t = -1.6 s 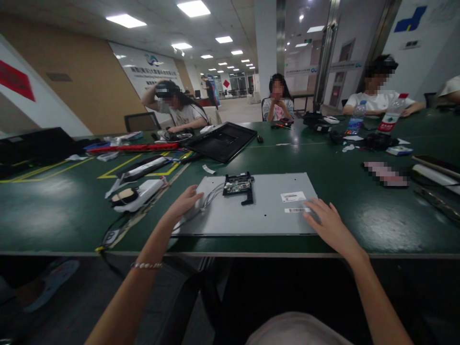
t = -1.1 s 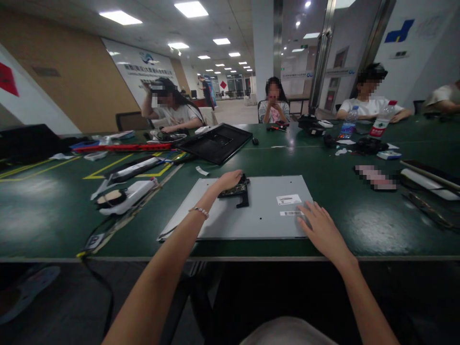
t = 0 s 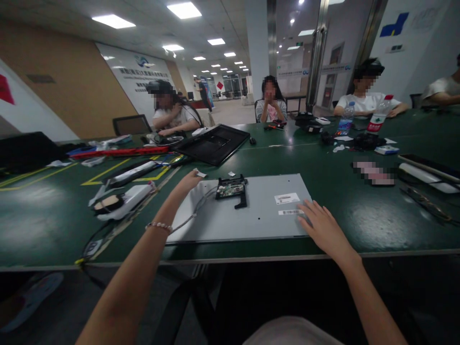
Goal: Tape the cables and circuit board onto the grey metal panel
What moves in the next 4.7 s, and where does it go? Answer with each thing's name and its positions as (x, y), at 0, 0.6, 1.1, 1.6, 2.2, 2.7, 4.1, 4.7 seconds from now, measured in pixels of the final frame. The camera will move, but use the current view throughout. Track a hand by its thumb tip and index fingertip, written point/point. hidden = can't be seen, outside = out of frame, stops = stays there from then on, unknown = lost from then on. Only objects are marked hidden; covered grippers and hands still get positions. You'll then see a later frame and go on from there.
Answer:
grey metal panel: (243, 207) (250, 211) (268, 209) (271, 212) stops
circuit board in black bracket with cables: (231, 190) (231, 190) (231, 190) (255, 190) (268, 194) (273, 200) stops
left hand: (201, 179)/(201, 173) (202, 200)/(200, 192) (219, 203)/(214, 193) (250, 198)/(246, 174) (266, 202)/(262, 180) (264, 208)/(255, 186) (254, 219)/(245, 205) (249, 220)/(243, 209)
right hand: (300, 220)/(298, 208) (320, 220)/(320, 208) (333, 219)/(331, 209) (332, 221)/(328, 210) (333, 220)/(327, 210) (332, 220)/(327, 209) outside (288, 224)/(282, 208)

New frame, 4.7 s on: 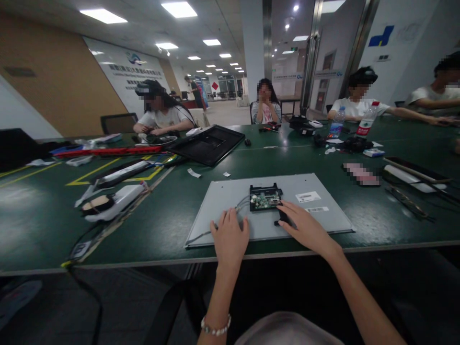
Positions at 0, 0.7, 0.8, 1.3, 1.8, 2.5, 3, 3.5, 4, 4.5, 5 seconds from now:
short piece of grey tape: (226, 173) (226, 173) (226, 173) (229, 175) (244, 180) (271, 188) stops
left hand: (244, 219)/(238, 209) (242, 224)/(238, 213) (240, 223)/(235, 210) (229, 178)/(227, 177) (230, 172)/(229, 175) (267, 191)/(268, 193) (262, 188)/(264, 186) (201, 184)/(202, 178) (203, 184)/(202, 179) (199, 181)/(199, 176) (194, 178)/(195, 178)
right hand: (281, 224)/(276, 208) (284, 231)/(278, 213) stops

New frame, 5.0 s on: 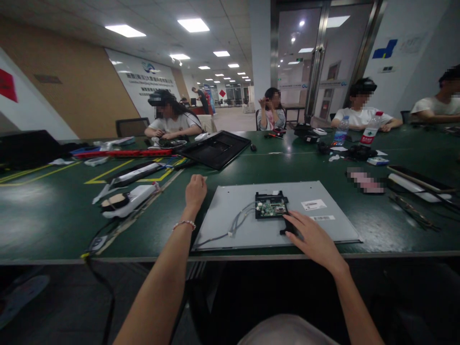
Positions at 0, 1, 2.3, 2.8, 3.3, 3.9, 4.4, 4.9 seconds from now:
grey metal panel: (270, 214) (270, 214) (270, 214) (270, 214) (270, 214) (270, 214) (270, 214) (244, 210)
long strip of grey tape: hidden hidden hidden (242, 212) (245, 217) (244, 217) (243, 213) (215, 210)
left hand: (203, 180)/(204, 179) (206, 181)/(208, 181) (249, 220)/(252, 216) (242, 218)/(245, 209) (244, 218)/(245, 215) (247, 218)/(247, 214) (237, 215)/(237, 209) (234, 217)/(238, 214)
right hand: (289, 234)/(284, 216) (290, 232)/(283, 218) (290, 232)/(285, 212) (250, 238)/(244, 220) (243, 251)/(245, 223) (332, 218)/(331, 204) (333, 233)/(332, 219) (291, 242)/(293, 219)

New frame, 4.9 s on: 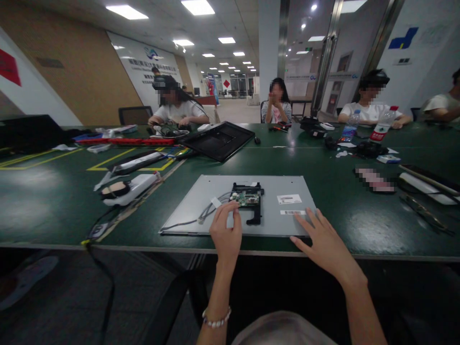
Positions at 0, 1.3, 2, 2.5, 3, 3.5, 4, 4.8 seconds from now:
grey metal panel: (246, 204) (213, 200) (212, 200) (212, 200) (212, 200) (212, 200) (217, 201) (244, 207)
circuit board in black bracket with cables: (247, 198) (211, 186) (206, 183) (206, 183) (206, 183) (206, 183) (213, 184) (236, 189)
long strip of grey tape: (216, 202) (216, 202) (189, 195) (184, 168) (206, 166) stops
left hand: (236, 211)/(241, 208) (222, 198)/(217, 186) (190, 200)/(190, 193) (179, 165)/(177, 166) (200, 170)/(202, 164) (194, 179)/(190, 179) (203, 178)/(197, 179) (230, 184)/(219, 184)
right hand: (294, 239)/(297, 216) (260, 233)/(257, 216) (261, 233)/(256, 217) (261, 233)/(257, 217) (260, 232)/(256, 216) (261, 233)/(257, 217) (270, 221)/(270, 213) (280, 220)/(277, 210)

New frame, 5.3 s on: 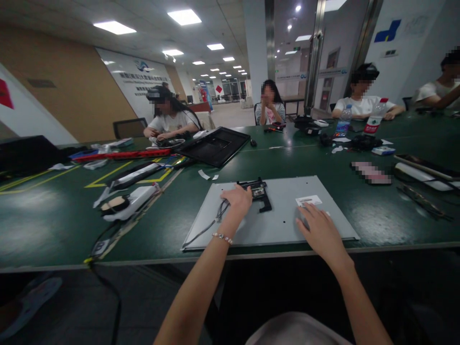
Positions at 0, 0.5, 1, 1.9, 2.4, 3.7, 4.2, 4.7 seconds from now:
left hand: (248, 188)/(233, 187) (255, 189)/(242, 189) (247, 188)/(238, 189) (251, 189)/(242, 190) (250, 187)/(241, 188) (250, 187)/(241, 187) (252, 188)/(243, 188) (246, 201)/(239, 195)

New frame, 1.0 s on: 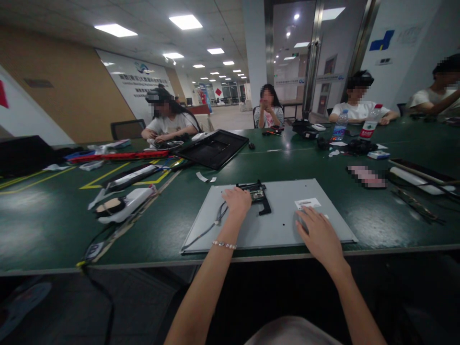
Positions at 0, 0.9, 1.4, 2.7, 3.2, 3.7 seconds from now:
left hand: (245, 191)/(237, 192) (249, 192)/(240, 193) (248, 190)/(239, 191) (248, 190)/(239, 190) (250, 191)/(241, 191) (244, 204)/(237, 198)

